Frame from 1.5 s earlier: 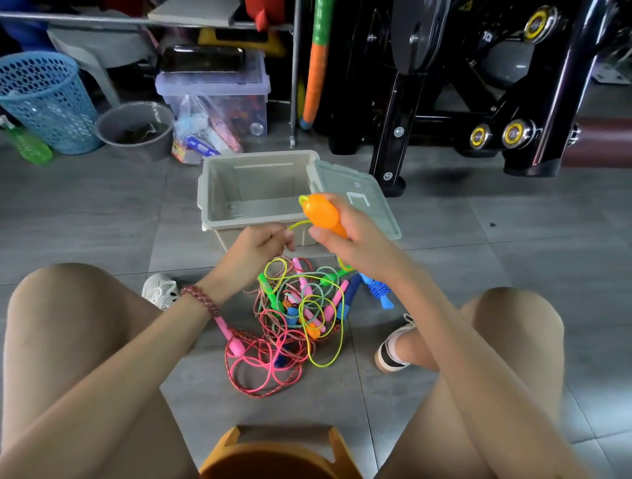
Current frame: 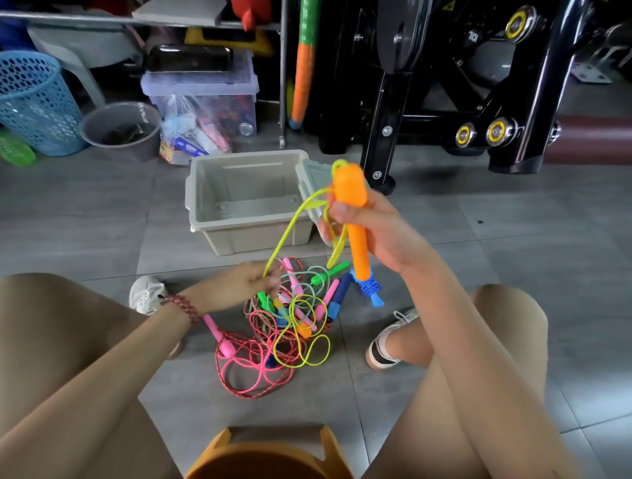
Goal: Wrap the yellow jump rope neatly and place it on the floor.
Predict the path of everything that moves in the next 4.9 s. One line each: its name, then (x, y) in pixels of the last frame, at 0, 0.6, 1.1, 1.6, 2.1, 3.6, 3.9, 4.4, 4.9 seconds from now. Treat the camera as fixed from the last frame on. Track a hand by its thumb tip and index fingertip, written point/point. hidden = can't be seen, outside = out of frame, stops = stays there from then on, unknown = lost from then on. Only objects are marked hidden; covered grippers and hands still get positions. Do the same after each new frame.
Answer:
yellow jump rope with orange handles: (354, 219) (320, 255) (306, 266) (375, 207) (326, 231) (394, 217) (328, 257) (397, 211) (352, 237)
left hand: (286, 280)/(275, 291) (286, 250)/(287, 247) (274, 260)/(277, 246) (275, 321)/(272, 332) (265, 237)/(267, 234) (269, 258)/(282, 257) (292, 248)/(302, 260) (280, 297)/(274, 302) (256, 217)/(262, 202)
right hand: (323, 214)/(324, 206) (297, 271)/(290, 251) (282, 286)/(279, 270) (358, 173)/(358, 181) (301, 241)/(293, 214) (368, 204)/(369, 192) (314, 273)/(297, 259) (374, 210)/(390, 207) (330, 229)/(343, 238)

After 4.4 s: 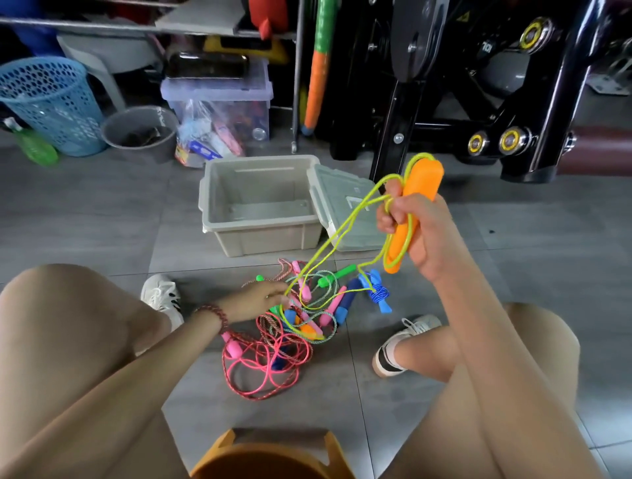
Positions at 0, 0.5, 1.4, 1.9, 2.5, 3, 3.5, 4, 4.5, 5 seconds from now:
yellow jump rope with orange handles: (409, 215) (363, 240) (359, 234) (301, 276) (296, 263) (305, 253) (295, 255) (295, 258) (293, 263) (290, 244)
left hand: (290, 299)/(283, 304) (269, 218)/(276, 204) (306, 295)/(312, 305) (252, 218)/(256, 190) (266, 240)/(242, 189) (286, 229)/(272, 181) (286, 221)/(288, 212) (271, 214)/(280, 204) (273, 223)/(282, 204) (262, 209)/(272, 186)
right hand: (386, 213)/(402, 210) (341, 232)/(354, 242) (337, 203)/(336, 198) (287, 243)/(290, 247) (278, 254)/(275, 229) (288, 246)/(288, 209) (285, 246)/(294, 243) (289, 265)/(280, 208) (293, 264)/(276, 219) (286, 265)/(278, 196)

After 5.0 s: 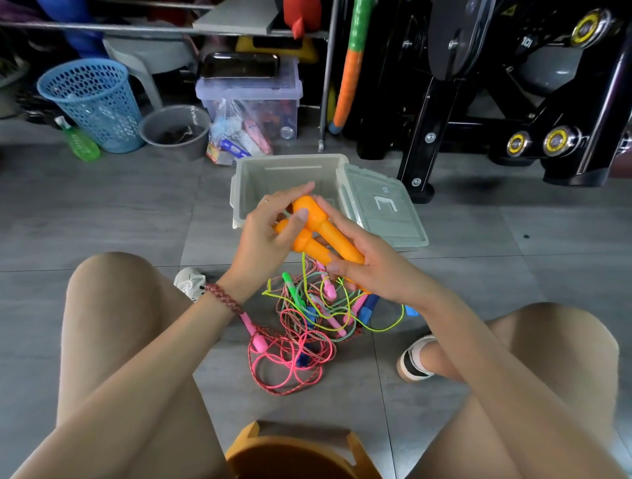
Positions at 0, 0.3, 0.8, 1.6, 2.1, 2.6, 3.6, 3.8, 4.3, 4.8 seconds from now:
yellow jump rope with orange handles: (330, 243) (338, 231) (343, 219) (346, 239) (336, 294) (324, 311) (380, 200) (386, 199) (379, 199) (359, 212)
left hand: (304, 207)/(314, 184) (280, 191)/(308, 194) (337, 242)/(326, 258) (320, 248)/(329, 242) (336, 276)/(339, 268) (339, 270)/(313, 275) (318, 225)/(317, 245) (325, 229)/(323, 237) (326, 228)/(326, 252) (324, 239)/(308, 246)
right hand: (324, 264)/(319, 195) (337, 253)/(333, 200) (347, 239)/(343, 185) (354, 250)/(348, 228) (354, 301)/(342, 282) (344, 324)/(333, 296) (378, 214)/(388, 188) (382, 210)/(398, 191) (377, 220)/(394, 201) (369, 224)/(373, 207)

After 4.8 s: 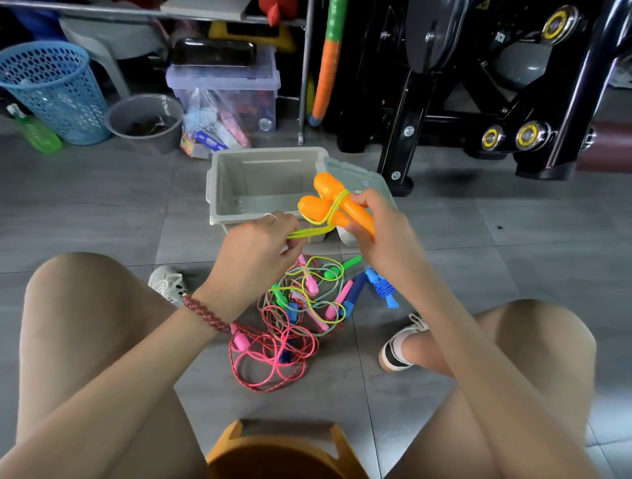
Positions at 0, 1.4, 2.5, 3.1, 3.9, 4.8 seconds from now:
yellow jump rope with orange handles: (338, 207) (384, 179) (371, 190) (314, 281) (314, 304) (386, 185)
left hand: (302, 236)/(286, 243) (316, 250)/(307, 247) (297, 232)/(297, 255) (322, 259)/(294, 251) (302, 283)/(299, 268) (307, 237)/(292, 260)
right hand: (348, 220)/(352, 202) (397, 208)/(383, 163) (379, 211)/(387, 195) (333, 285)/(329, 270) (340, 311)/(305, 277) (394, 203)/(382, 193)

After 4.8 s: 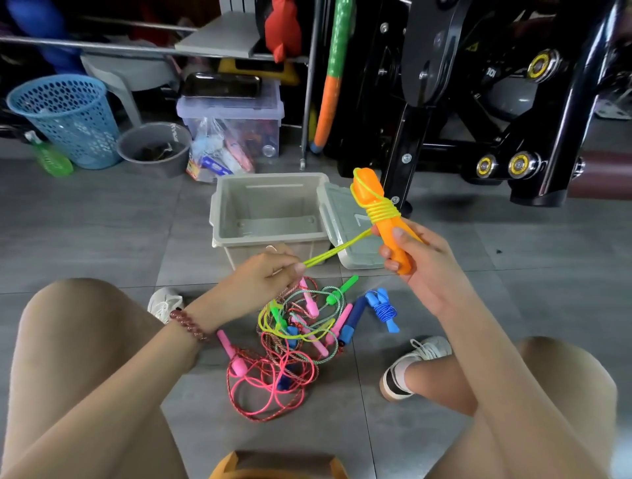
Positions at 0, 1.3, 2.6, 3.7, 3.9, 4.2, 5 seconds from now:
yellow jump rope with orange handles: (382, 214) (339, 242) (408, 195) (321, 272) (299, 310) (292, 328) (375, 204)
left hand: (307, 264)/(292, 285) (316, 278)/(288, 277) (291, 271)/(283, 281) (309, 276)/(285, 280) (289, 248)/(254, 256) (286, 247)/(249, 255) (298, 254)/(287, 270)
right hand: (390, 231)/(379, 222) (353, 258)/(358, 244) (412, 221)/(411, 197) (346, 280)/(347, 274) (323, 312)/(321, 303) (317, 326)/(314, 311) (397, 223)/(395, 221)

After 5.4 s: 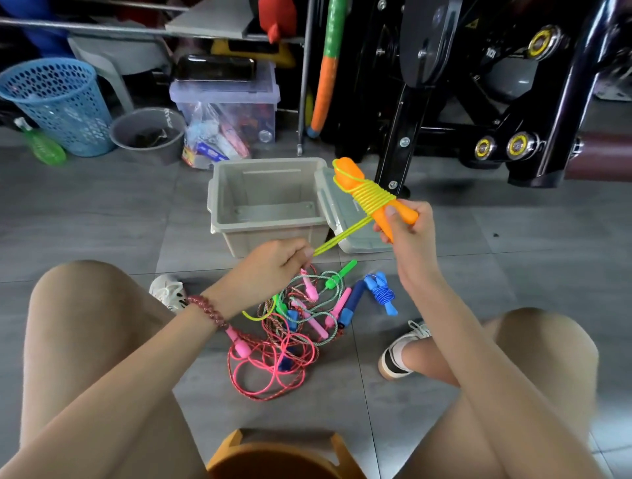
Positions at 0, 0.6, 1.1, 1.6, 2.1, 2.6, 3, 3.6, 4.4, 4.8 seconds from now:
yellow jump rope with orange handles: (371, 197) (327, 239) (300, 281) (337, 231) (371, 196) (351, 208) (329, 233) (311, 311) (361, 189) (366, 200)
left hand: (309, 248)/(305, 267) (323, 257)/(301, 248) (305, 229)/(275, 238) (295, 239)/(297, 246) (319, 257)/(305, 263) (312, 251)/(290, 256) (310, 235)/(280, 258) (314, 254)/(272, 253) (311, 240)/(301, 251) (331, 266)/(310, 257)
right hand: (388, 210)/(395, 207) (346, 238)/(350, 233) (324, 267)/(320, 254) (372, 222)/(364, 216) (393, 201)/(407, 201) (374, 216)/(382, 209) (351, 239)/(355, 229) (336, 293)/(336, 277) (384, 203)/(392, 203) (390, 209)/(399, 206)

